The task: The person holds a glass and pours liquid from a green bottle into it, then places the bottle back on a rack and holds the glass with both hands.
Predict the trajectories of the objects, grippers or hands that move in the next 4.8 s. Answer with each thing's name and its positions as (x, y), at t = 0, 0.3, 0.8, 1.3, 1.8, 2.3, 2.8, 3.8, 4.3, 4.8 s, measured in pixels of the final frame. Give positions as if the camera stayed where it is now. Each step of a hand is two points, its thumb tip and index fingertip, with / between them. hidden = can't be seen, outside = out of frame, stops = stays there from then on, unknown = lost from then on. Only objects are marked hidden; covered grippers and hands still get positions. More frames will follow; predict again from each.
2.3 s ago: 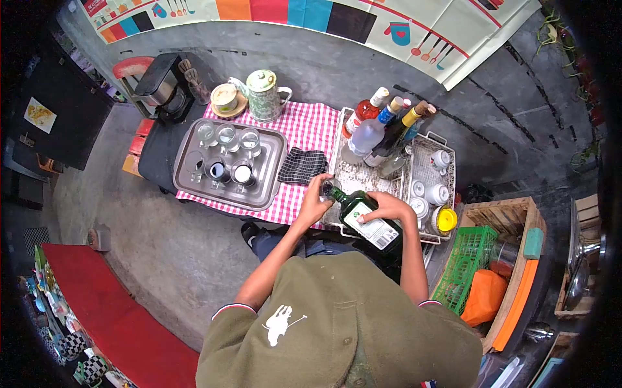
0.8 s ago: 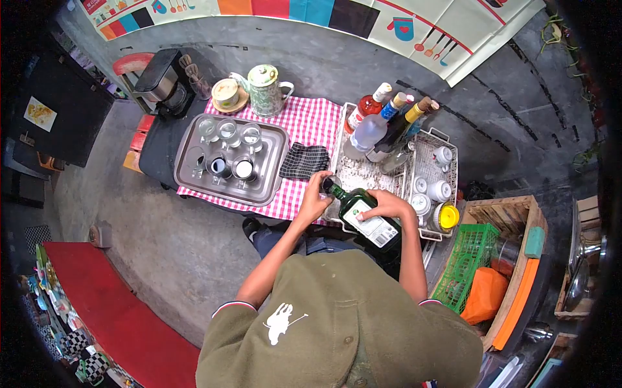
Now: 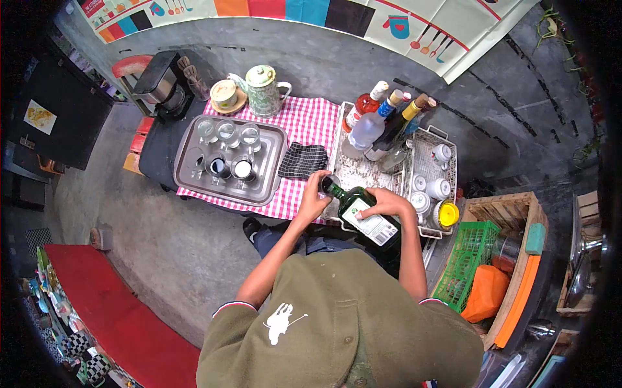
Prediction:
green bottle: (366, 216) (367, 216) (367, 216) (367, 217) (368, 216) (366, 215) (364, 213) (365, 207) (367, 203) (374, 183)
small clear drinking glass: (328, 183) (328, 183) (328, 183) (328, 182) (329, 182) (327, 181) (324, 181) (324, 177) (327, 171) (332, 172)
left hand: (328, 197)/(329, 174) (328, 197)/(328, 173) (329, 197)/(329, 172) (329, 195)/(328, 171) (330, 196)/(329, 172) (329, 196)/(327, 170) (326, 194)/(325, 169) (329, 190)/(325, 165) (334, 185)/(328, 158) (342, 184)/(333, 157)
right hand: (359, 218)/(361, 201) (359, 217)/(360, 200) (359, 217)/(360, 200) (359, 217)/(360, 200) (359, 217)/(361, 200) (358, 215)/(359, 199) (356, 214)/(358, 198) (357, 211)/(358, 191) (360, 208)/(362, 182) (369, 197)/(385, 163)

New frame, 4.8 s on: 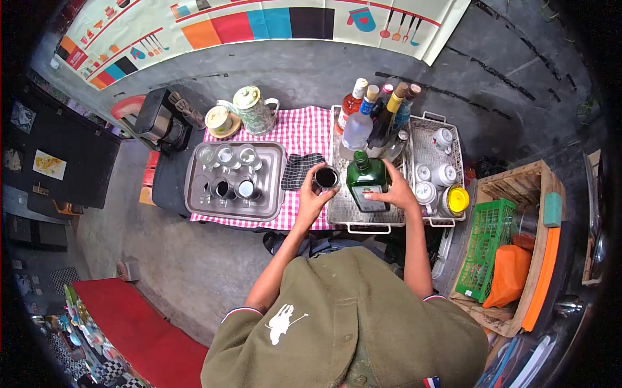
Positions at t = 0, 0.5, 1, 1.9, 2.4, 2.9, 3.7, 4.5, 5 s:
green bottle: (368, 182) (358, 178) (356, 176) (351, 180) stops
small clear drinking glass: (326, 178) (317, 182) (315, 184) (310, 180) (300, 180) (284, 185) (242, 191) (226, 205) (229, 204)
left hand: (337, 189)/(325, 164) (330, 192)/(316, 169) (329, 194)/(314, 172) (324, 189)/(308, 169) (316, 188)/(299, 166) (297, 197)/(282, 170) (249, 207)/(242, 177) (229, 218)/(226, 191) (231, 217)/(225, 191)
right hand: (365, 198)/(379, 160) (354, 192)/(363, 160) (352, 194)/(361, 163) (370, 185)/(387, 147) (347, 176)/(350, 157) (288, 199)/(298, 163) (234, 205)/(245, 179) (215, 216)/(225, 193) (220, 216)/(232, 192)

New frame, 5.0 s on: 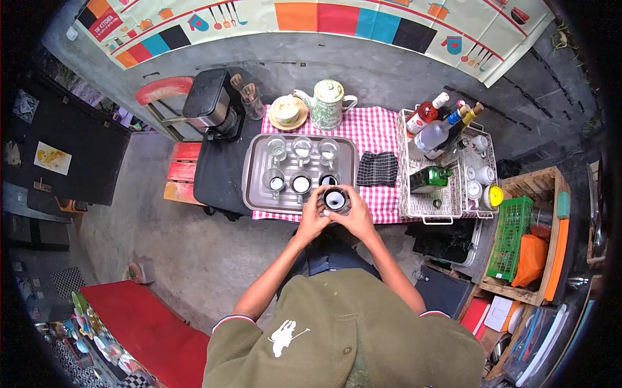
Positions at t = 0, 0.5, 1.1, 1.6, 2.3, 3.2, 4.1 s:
small clear drinking glass: (335, 200) (314, 193) (300, 188) (293, 191) (293, 191) (293, 192) (285, 194)
left hand: (335, 213)/(328, 186) (316, 208)/(309, 180) (275, 205)/(272, 180) (281, 194)/(268, 169) (280, 195)/(272, 169) (282, 194)/(275, 170) (276, 200)/(272, 174)
right hand: (327, 213)/(338, 187) (304, 205)/(317, 182) (286, 197)/(305, 179) (280, 197)/(300, 182) (280, 197)/(300, 182) (280, 198)/(299, 184) (273, 200)/(293, 184)

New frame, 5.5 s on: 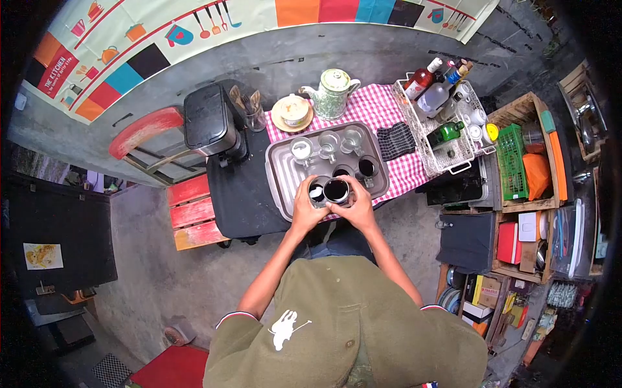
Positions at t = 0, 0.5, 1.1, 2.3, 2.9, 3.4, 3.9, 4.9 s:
right hand: (328, 204)/(339, 178) (327, 205)/(339, 177) (324, 207)/(335, 180) (321, 207)/(331, 179) stops

